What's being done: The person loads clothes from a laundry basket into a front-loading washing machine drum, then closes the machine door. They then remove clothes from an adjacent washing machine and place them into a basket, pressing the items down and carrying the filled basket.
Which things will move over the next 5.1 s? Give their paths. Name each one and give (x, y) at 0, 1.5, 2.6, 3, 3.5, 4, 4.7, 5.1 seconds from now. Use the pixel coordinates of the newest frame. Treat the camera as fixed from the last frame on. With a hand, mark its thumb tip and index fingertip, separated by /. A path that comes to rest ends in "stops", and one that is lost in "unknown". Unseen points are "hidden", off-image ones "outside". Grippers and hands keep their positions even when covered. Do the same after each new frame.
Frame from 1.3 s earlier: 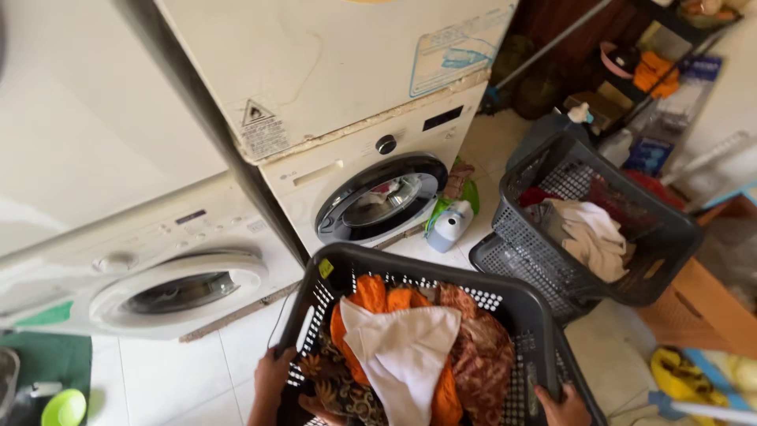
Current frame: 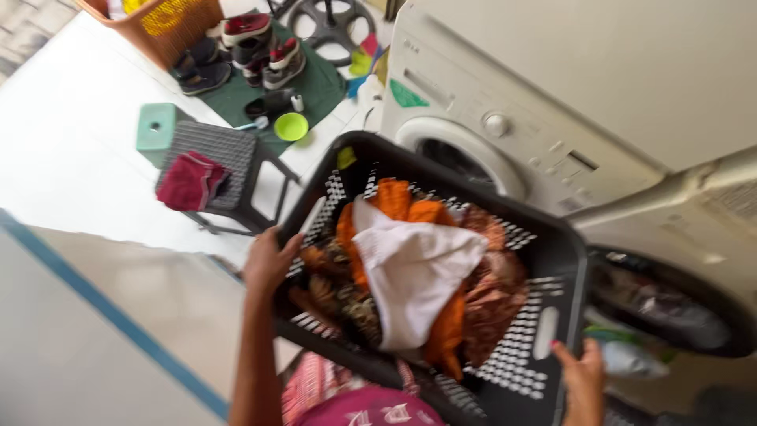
black laundry basket: (426, 284) (446, 265) (415, 255) (321, 206) (310, 212) (329, 130) stops
white cloth: (412, 270) (438, 251) (398, 233) (310, 186) (343, 175) stops
left hand: (302, 235)/(276, 226) (331, 211)/(305, 195) (297, 197)/(291, 203) (220, 170)/(203, 173) (275, 173)/(234, 138) outside outside outside
right hand: (554, 338)/(567, 331) (575, 343)/(584, 337) (540, 313)/(550, 305) (437, 256)/(450, 254) (422, 259)/(446, 250) (481, 133)/(517, 101) (547, 118)/(584, 90) outside

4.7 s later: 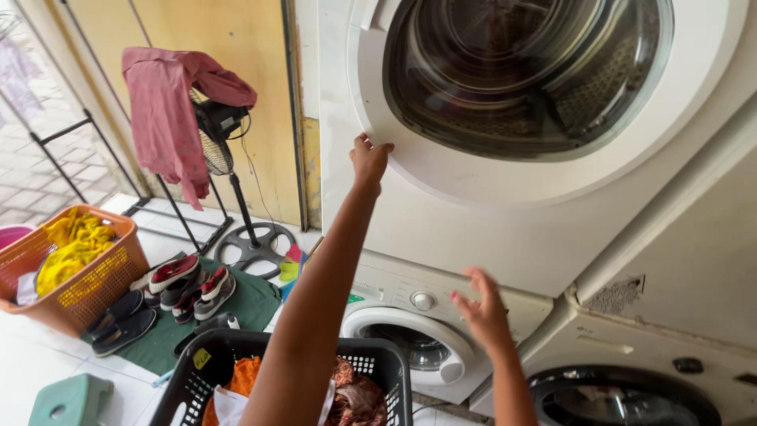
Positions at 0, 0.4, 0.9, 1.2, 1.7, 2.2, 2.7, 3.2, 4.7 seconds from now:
black laundry basket: (296, 396) (296, 396) (296, 396) (296, 396) (296, 396) (296, 396) (296, 396) (296, 396) (297, 424)
white round dryer door: (526, 65) (526, 65) (522, 45) (510, 42) (506, 41) (503, 31) (406, 52) outside hidden
left hand: (391, 147)/(365, 134) (394, 205)/(381, 168) (331, 207)/(302, 163) (311, 215)/(286, 173) (293, 206)/(275, 167) (341, 160)/(351, 119) (327, 171)/(341, 126) (390, 275)/(393, 222) outside
right hand: (456, 295)/(469, 270) (567, 166)/(591, 149) outside outside outside (378, 1)/(404, 0) (385, 56)/(402, 38) outside (400, 374)/(407, 357)

